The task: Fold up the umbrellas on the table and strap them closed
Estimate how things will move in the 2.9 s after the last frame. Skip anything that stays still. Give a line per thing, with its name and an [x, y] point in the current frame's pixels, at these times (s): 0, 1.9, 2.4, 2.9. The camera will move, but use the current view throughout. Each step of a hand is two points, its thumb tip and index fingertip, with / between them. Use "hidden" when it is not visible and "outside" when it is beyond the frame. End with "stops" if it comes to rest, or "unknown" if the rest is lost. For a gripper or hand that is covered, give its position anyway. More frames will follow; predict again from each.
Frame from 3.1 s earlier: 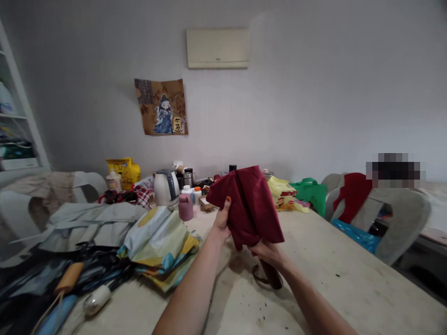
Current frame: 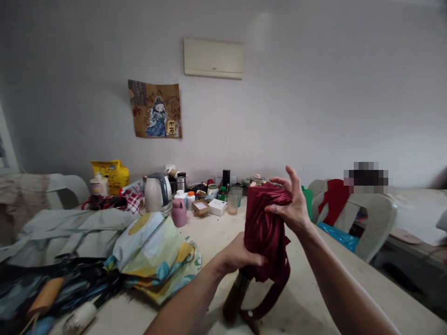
maroon folding umbrella: [262, 242] [261, 251] [264, 256] [260, 250]
left hand: [272, 266]/[279, 236] [233, 256]/[244, 259] [239, 234]/[237, 240] [237, 216]/[240, 237]
right hand: [264, 206]/[284, 167] [264, 215]/[254, 215] [264, 216]/[261, 215] [268, 215]/[263, 214]

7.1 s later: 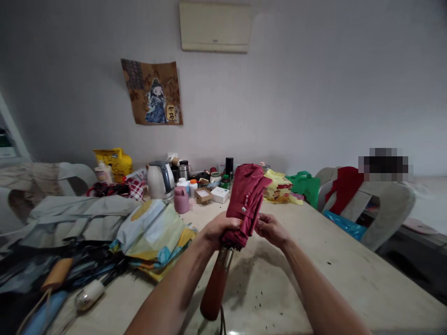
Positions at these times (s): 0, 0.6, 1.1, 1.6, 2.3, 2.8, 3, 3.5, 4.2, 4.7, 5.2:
maroon folding umbrella: [237, 228] [232, 222] [234, 210] [236, 211] [246, 228] [283, 233] [296, 235] [326, 239] [337, 243] stops
yellow and blue patterned umbrella: [148, 242] [148, 242] [148, 242] [148, 242] [148, 242] [148, 242] [148, 242] [156, 241] [232, 182] [264, 243] [239, 262]
left hand: [240, 225]/[245, 222] [239, 224]/[240, 218] [242, 221]/[227, 202] [241, 222]/[228, 202] [258, 234]/[255, 221] [267, 257]/[263, 229] [271, 266]/[268, 234] [105, 280]/[99, 276] [196, 223]/[200, 232] [244, 199]/[254, 223] [204, 218]/[208, 216]
right hand: [254, 221]/[256, 225] [253, 217]/[259, 225] [250, 218]/[252, 226] [250, 219]/[252, 228] [246, 214]/[250, 213] unknown

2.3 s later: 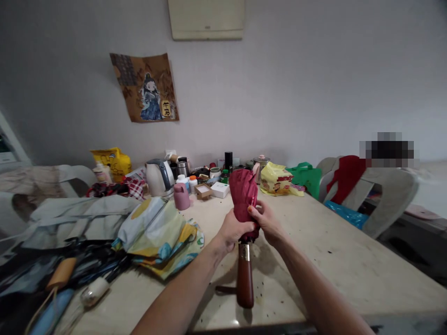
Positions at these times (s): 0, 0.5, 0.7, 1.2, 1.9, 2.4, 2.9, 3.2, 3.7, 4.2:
maroon folding umbrella: [245, 221] [282, 224] [296, 226] [326, 228] [334, 232] stops
yellow and blue patterned umbrella: [152, 241] [152, 241] [152, 241] [158, 238] [229, 176] [262, 236] [239, 255] [237, 259] [235, 268] [244, 262]
left hand: [257, 228]/[254, 214] [267, 249]/[262, 222] [271, 258]/[267, 227] [109, 278]/[104, 274] [194, 219]/[197, 228] [239, 193]/[249, 217] [201, 214]/[206, 212] [200, 220]/[205, 193] [238, 203]/[237, 198] [243, 197]/[235, 189]

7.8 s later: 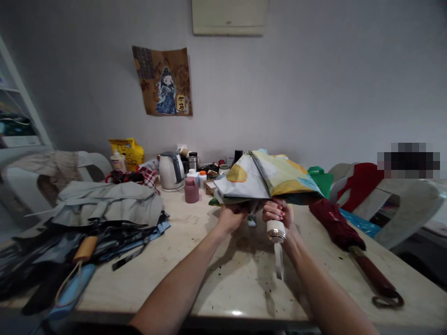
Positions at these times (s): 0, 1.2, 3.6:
yellow and blue patterned umbrella: [265, 182] [245, 193] [247, 190]
right hand: [278, 200]/[282, 210] [260, 201]/[254, 207] [259, 210]/[267, 223]

